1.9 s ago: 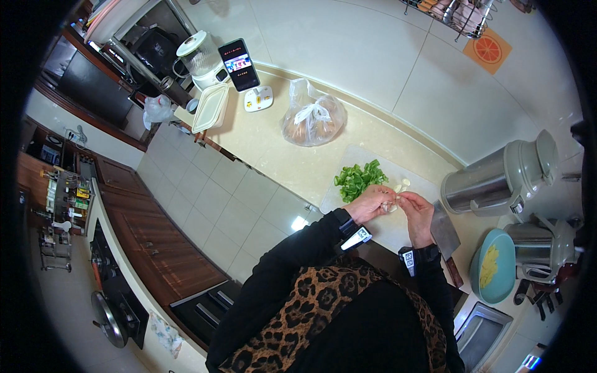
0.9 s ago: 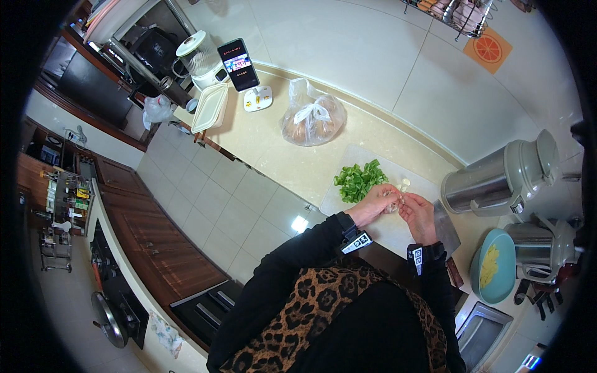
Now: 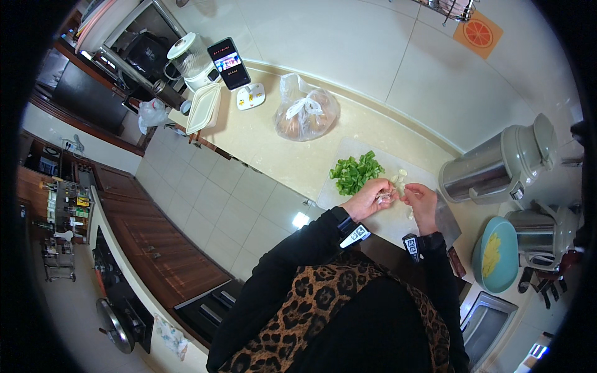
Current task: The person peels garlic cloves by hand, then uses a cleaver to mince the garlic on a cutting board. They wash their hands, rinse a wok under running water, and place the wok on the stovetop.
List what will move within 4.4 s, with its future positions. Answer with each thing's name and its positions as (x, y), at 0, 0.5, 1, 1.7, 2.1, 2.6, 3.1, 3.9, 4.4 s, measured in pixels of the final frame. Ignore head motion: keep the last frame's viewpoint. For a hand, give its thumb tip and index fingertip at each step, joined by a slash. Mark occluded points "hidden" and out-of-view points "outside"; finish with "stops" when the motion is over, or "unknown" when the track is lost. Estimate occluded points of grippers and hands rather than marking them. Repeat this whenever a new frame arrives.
garlic clove: (410, 216) (410, 216) (410, 216) hidden hidden (412, 213) (413, 213) (411, 204) (408, 205)
handful of garlic skins: (383, 198) (378, 202) (371, 210) (387, 208) (386, 208) (390, 205) (388, 208) (392, 210) (393, 199)
left hand: (391, 185)/(389, 192) (389, 191)/(387, 192) (385, 199)/(382, 200) (398, 195)/(399, 199) (397, 193)/(399, 197) (398, 192)/(398, 197) (399, 196)/(398, 196) (403, 201)/(407, 202) (406, 204)/(405, 207)
right hand: (407, 190)/(405, 187) (406, 192)/(406, 189) (415, 192)/(413, 190) (402, 205)/(401, 196) (404, 205)/(405, 194) (412, 220)/(414, 210) (412, 217)/(414, 209) (414, 208)/(413, 201) (409, 209)/(410, 204)

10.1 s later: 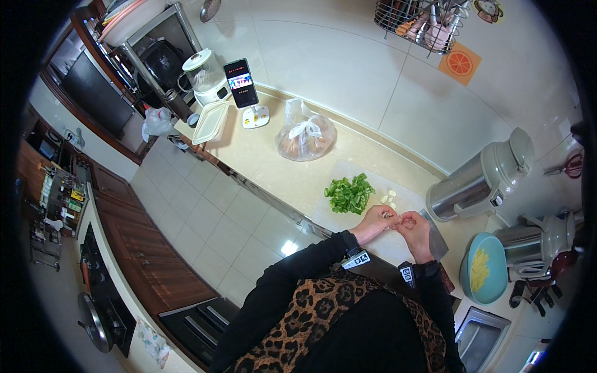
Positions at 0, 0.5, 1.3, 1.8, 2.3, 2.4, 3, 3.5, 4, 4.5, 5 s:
garlic clove: (399, 218) (399, 218) (395, 220) (397, 216) (397, 213) (399, 211) (395, 214) (393, 213) (394, 210) (397, 199) hidden
handful of garlic skins: (386, 214) (386, 215) (382, 228) (383, 222) (383, 222) (384, 222) (381, 224) (379, 224) (366, 222) (357, 224) (349, 229)
left hand: (400, 219)/(398, 221) (398, 219)/(396, 221) (392, 217)/(393, 219) (389, 211)/(389, 212) (392, 210)/(391, 210) (393, 211)/(392, 210) (392, 214)/(393, 217) (391, 215)/(391, 218) (378, 212)/(380, 211) (370, 213)/(370, 213) (362, 216)/(362, 217)
right hand: (397, 225)/(399, 219) (396, 226)/(399, 218) (393, 225)/(396, 215) (397, 220)/(398, 214) (398, 216)/(399, 211) (399, 215)/(399, 211) (400, 209)/(398, 206) (398, 210)/(395, 209) (395, 215)/(393, 205) (399, 204)/(397, 198) (396, 218)/(383, 208)

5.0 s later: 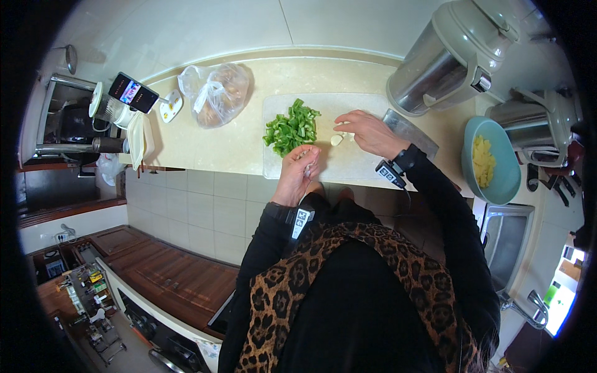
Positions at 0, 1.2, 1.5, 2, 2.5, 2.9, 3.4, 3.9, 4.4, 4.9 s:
handful of garlic skins: (309, 170) (351, 202) (361, 208) hidden hidden hidden hidden hidden hidden hidden
left hand: (316, 149)/(317, 149) (361, 189)/(358, 200) (370, 196)/(368, 203) (371, 181)/(373, 185) (365, 160)/(364, 160) (370, 152)/(372, 155) (386, 187)/(386, 191) (504, 260)/(501, 263) (510, 263)/(509, 257) (506, 269)/(500, 266)
right hand: (359, 132)/(339, 127) (396, 221)/(392, 217) (410, 250)/(406, 246) (405, 256)/(403, 252) (400, 253)/(399, 248) (399, 252)/(400, 247) (418, 263)/(415, 259) (487, 326)/(494, 325) (490, 311)/(495, 312) (515, 266)/(513, 267)

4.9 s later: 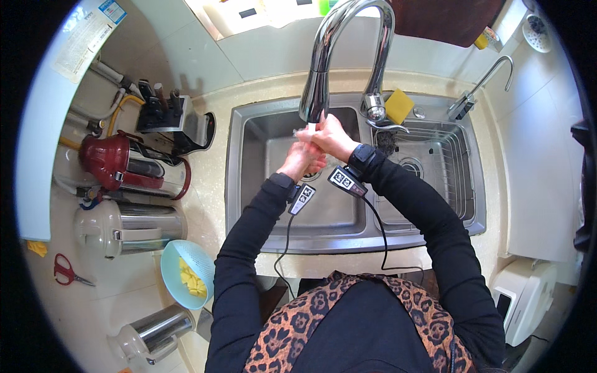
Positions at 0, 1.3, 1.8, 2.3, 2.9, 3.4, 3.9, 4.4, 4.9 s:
cleaver with wooden handle: (203, 322) (203, 322) (203, 322) (203, 322) (212, 315) (207, 335) (214, 348) stops
left hand: (318, 140)/(321, 144) (307, 155)/(302, 149) (290, 219)/(288, 214) (229, 354)/(223, 355) (222, 341)/(216, 343) (225, 347)/(214, 350) stops
right hand: (302, 135)/(306, 137) (317, 158)/(313, 154) (302, 170)/(299, 167) (233, 318)/(220, 319) (222, 303)/(211, 304) (217, 323)/(209, 325) (222, 336)/(218, 337) (220, 339)/(216, 338) (225, 336)/(222, 337)

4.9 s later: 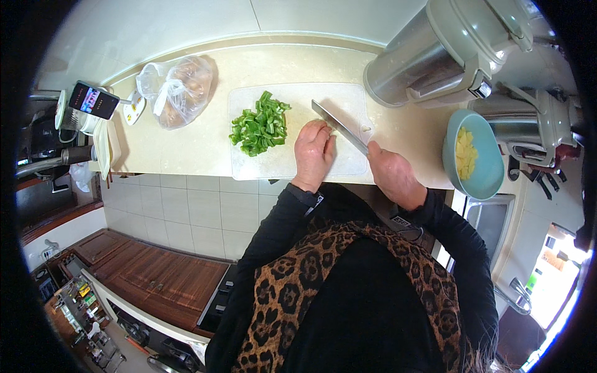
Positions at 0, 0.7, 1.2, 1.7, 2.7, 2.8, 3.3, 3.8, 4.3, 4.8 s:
cleaver with wooden handle: (352, 137) (342, 135) (347, 138) (347, 137) (344, 135) (344, 135) (347, 140) (347, 134) (335, 135) (342, 133)
left hand: (332, 138)/(330, 130) (331, 139)/(330, 131) (331, 139)/(329, 132) (330, 138)/(328, 133) (320, 137)/(319, 126) (320, 136)/(319, 126) (325, 136)/(322, 130) stops
right hand: (377, 162)/(374, 156) (367, 162)/(365, 155) (369, 160)/(370, 155) (363, 156)/(369, 153) (360, 151)/(366, 149) (360, 151)/(367, 149) (371, 162)/(372, 159) (363, 156)/(369, 154) (361, 162)/(360, 155) (358, 151)/(364, 149)

